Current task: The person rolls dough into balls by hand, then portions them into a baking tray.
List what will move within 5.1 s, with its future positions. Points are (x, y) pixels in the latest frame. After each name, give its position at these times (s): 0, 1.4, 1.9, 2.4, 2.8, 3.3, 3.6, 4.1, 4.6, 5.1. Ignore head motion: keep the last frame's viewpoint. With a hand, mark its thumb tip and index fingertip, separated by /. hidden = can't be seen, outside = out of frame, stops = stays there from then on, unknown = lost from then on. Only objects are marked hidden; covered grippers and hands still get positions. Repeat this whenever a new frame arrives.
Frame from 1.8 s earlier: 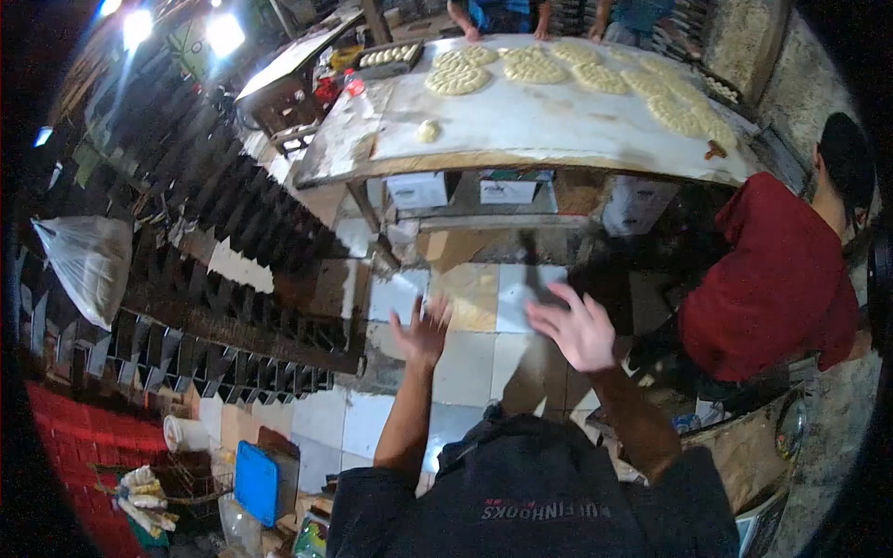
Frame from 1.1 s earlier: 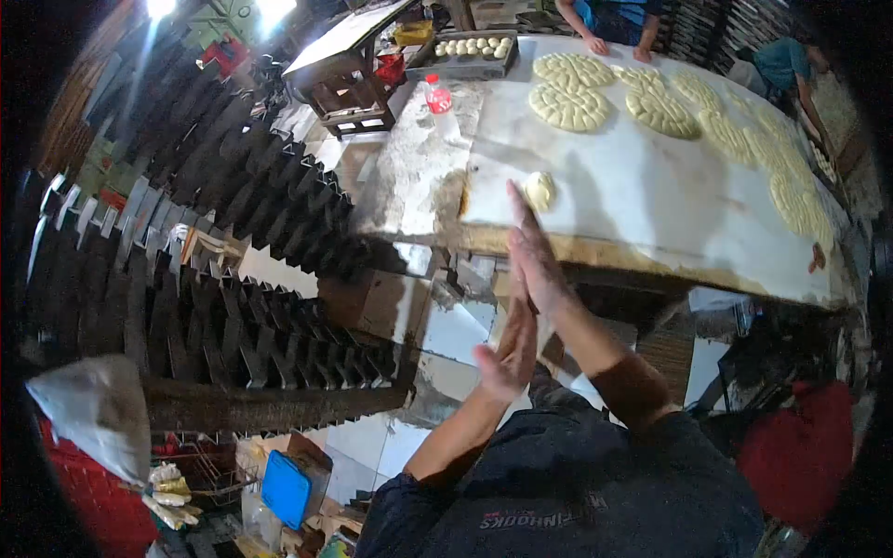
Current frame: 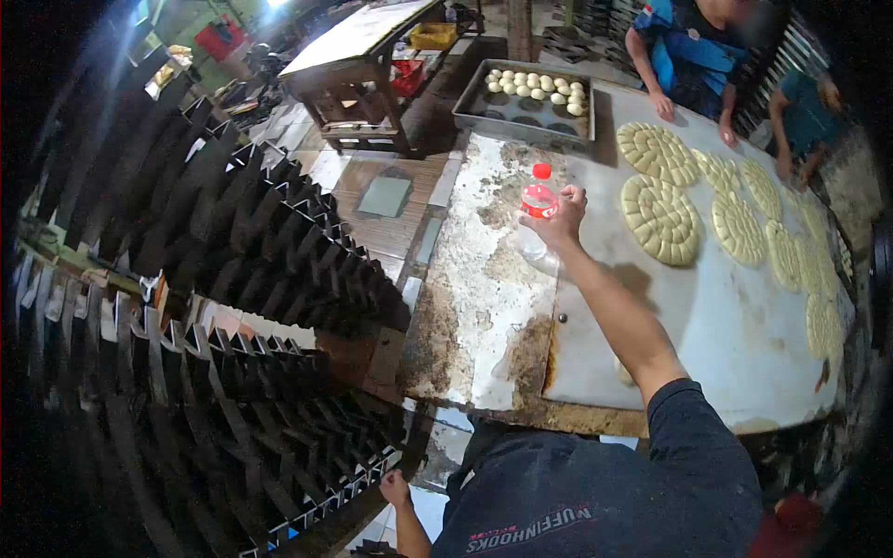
plastic bottle with red label: (539, 216) (544, 148) stops
deep metal baking tray: hidden hidden hidden hidden (453, 338) (466, 316) (462, 293) (485, 300) stops
irregular pale yellow lump: (624, 370) (624, 370) (624, 370) (624, 370) (624, 370) (636, 354) (616, 351) (685, 325) stops
small dough ball: hidden hidden hidden hidden hidden hidden hidden hidden (647, 251) (652, 374)
left hand: (398, 469)/(397, 471) (165, 505)/(166, 505) unknown

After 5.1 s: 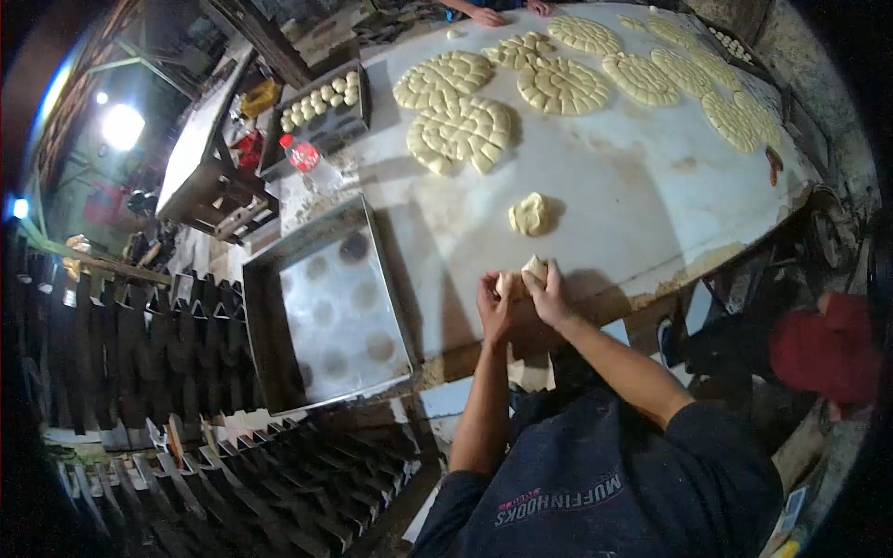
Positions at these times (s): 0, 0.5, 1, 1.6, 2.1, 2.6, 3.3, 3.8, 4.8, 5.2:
irregular pale yellow lump: (530, 213) (530, 213) (530, 213) (530, 213) (515, 225) (496, 218) (472, 211) (464, 214) stops
small dough ball: (534, 271) (617, 234) (605, 202) (589, 199) hidden hidden (608, 204) (606, 218) (600, 244) (591, 249)
left hand: (503, 276)/(500, 274) (497, 264)/(482, 255) (491, 248)/(490, 240) (497, 243)/(494, 235) (465, 272)/(459, 258) (544, 223)/(547, 214) (503, 214)/(479, 189) (483, 343)/(492, 342) (487, 281)/(480, 274) (510, 290)/(509, 277)
right hand: (525, 273)/(535, 264) (609, 228)/(616, 220) (605, 190)/(607, 184) (581, 190)/(586, 188) (505, 224)/(505, 219) (545, 223)/(550, 223) (605, 202)/(616, 211) (497, 352)/(500, 342) (595, 235)/(601, 228) (583, 239)/(582, 232)

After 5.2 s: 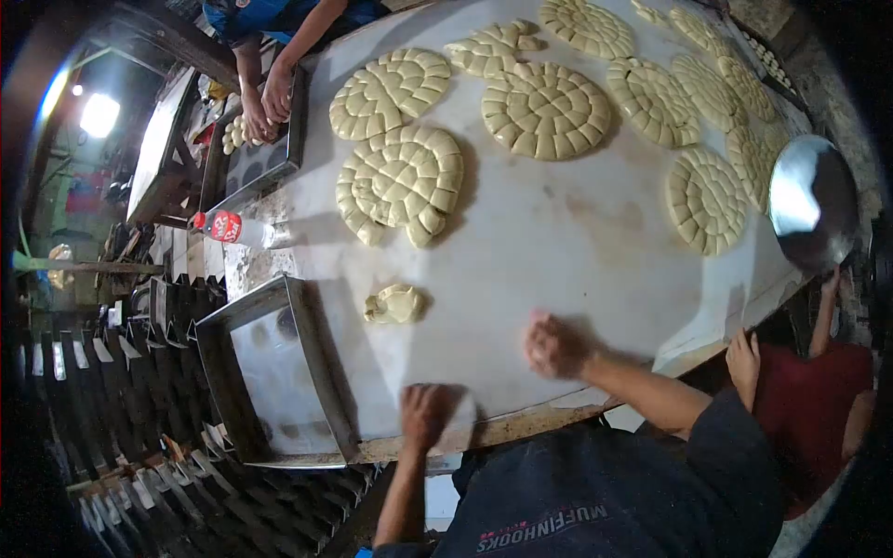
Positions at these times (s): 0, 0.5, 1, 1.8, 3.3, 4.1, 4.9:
small dough ball: hidden hidden (368, 428) (328, 436) stops
small dough ball: (541, 349) (547, 297) (547, 335) hidden (322, 416) stops
small dough ball: hidden hidden hidden hidden (561, 381) (506, 329) (498, 319)
left hand: (440, 394)/(440, 382) (402, 376)/(397, 371) (360, 440)/(345, 423) (349, 308)/(350, 289) (418, 414)/(407, 407) (437, 363)/(432, 351) (314, 414)/(297, 403)
right hand: (527, 352)/(528, 344) (528, 294)/(530, 291) (513, 347)/(511, 339) (494, 345)/(503, 343) (546, 380)/(558, 374) (507, 326)/(510, 321) (473, 324)/(473, 319)

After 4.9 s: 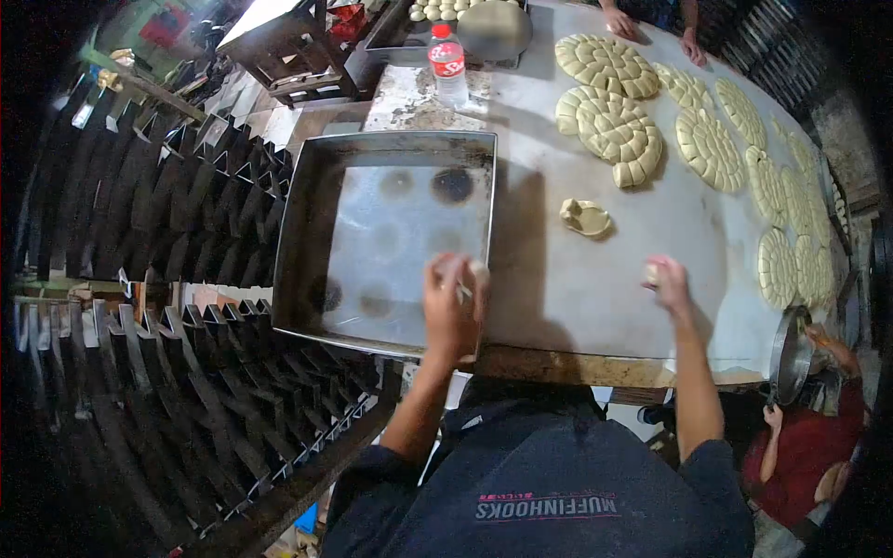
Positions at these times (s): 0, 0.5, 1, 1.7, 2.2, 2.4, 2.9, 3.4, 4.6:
small dough ball: (476, 271) (452, 261) stops
small dough ball: (652, 273) (454, 227) stops
small dough ball: hidden hidden (597, 173) (595, 306) hidden hidden hidden hidden (464, 193)
small dough ball: hidden hidden hidden (609, 312) (680, 333) (649, 314) (659, 309) (671, 285) (467, 167)
left hand: (484, 282)/(473, 259) (460, 267)/(421, 231) (644, 170)/(615, 168) (608, 311)/(609, 299) (591, 300)/(587, 281) (636, 305)/(630, 292) (613, 291)/(614, 285) (603, 299)/(608, 281) (576, 142)/(567, 132)
right hand: (651, 263)/(644, 262) (510, 261)/(510, 247) (713, 297)/(713, 301) (622, 322)/(623, 310) (691, 322)/(697, 319) (672, 304)/(676, 300) (681, 291)/(683, 288) (681, 273)/(683, 273) (674, 275)/(676, 274)

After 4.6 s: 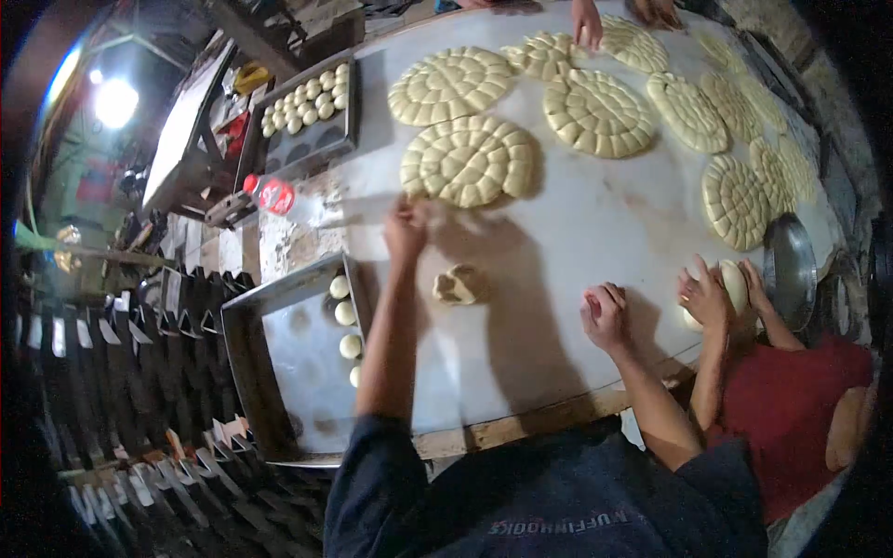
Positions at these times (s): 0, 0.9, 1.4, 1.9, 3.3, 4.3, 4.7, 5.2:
small dough ball: (417, 209) (454, 362) hidden hidden (357, 434) stops
small dough ball: hidden (480, 351) (568, 336) (538, 355) (352, 411) (348, 407) stops
small dough ball: hidden hidden hidden hidden hidden (418, 186) (392, 275) (459, 380)
small dough ball: hidden hidden hidden hidden hidden hidden (411, 277) (502, 364)
left hand: (424, 208)/(413, 201) (437, 363)/(447, 356) (449, 401)/(443, 397) (509, 370)/(506, 355) (354, 437)/(314, 411) (444, 165)/(419, 186) (392, 270)/(380, 273) (471, 395)/(455, 387)
right hand: (585, 300)/(589, 297) (535, 323)/(533, 311) (552, 353)/(563, 342) (541, 341)/(545, 335) (331, 438)/(318, 423) (631, 307)/(639, 313) (628, 310)/(636, 316) (493, 382)/(515, 365)

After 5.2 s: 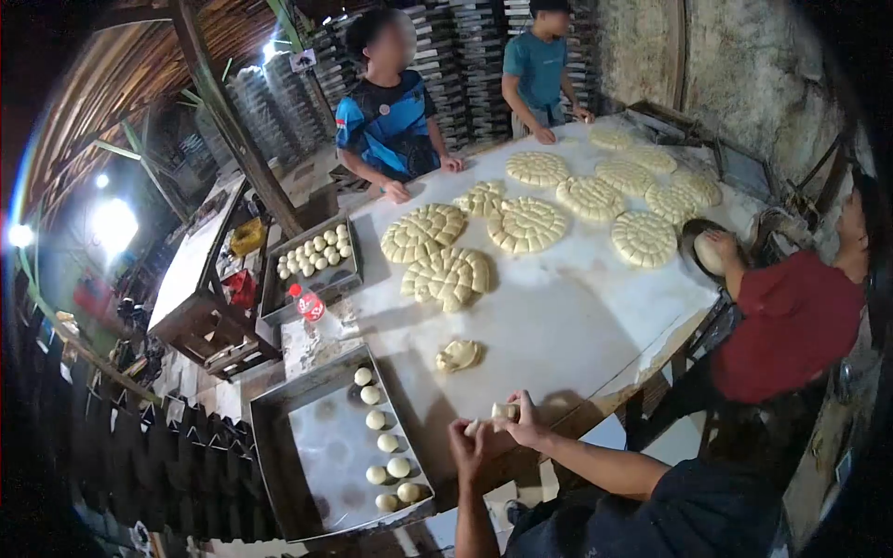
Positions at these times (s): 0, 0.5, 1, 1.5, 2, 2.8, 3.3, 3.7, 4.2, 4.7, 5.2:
small dough ball: (472, 428) hidden hidden hidden (357, 439) (364, 454) stops
small dough ball: (504, 413) (562, 352) (543, 346) (540, 329) (495, 358) (406, 411) (356, 437) stops
small dough ball: hidden hidden hidden hidden hidden (452, 298) (465, 306) (501, 398) hidden hidden hidden
small dough ball: hidden hidden hidden hidden hidden hidden hidden (516, 388) (582, 362) (570, 378) (571, 352)
left hand: (483, 424)/(469, 422) (491, 400)/(475, 391) (492, 368)/(484, 366) (472, 372)/(465, 365) (365, 441)/(349, 434) (454, 309)/(443, 312) (468, 304)/(463, 307) (509, 393)/(496, 384) (481, 436)/(476, 432) (532, 397)/(527, 393) (510, 413)/(502, 408)
right hand: (498, 414)/(511, 396) (559, 349)/(563, 334) (547, 331)/(547, 328) (531, 311)/(533, 310) (476, 362)/(475, 359) (559, 332)/(562, 328) (602, 317)/(604, 315) (548, 369)/(551, 370) (578, 360)/(583, 357) (565, 381)/(561, 373) (566, 358)/(562, 351)

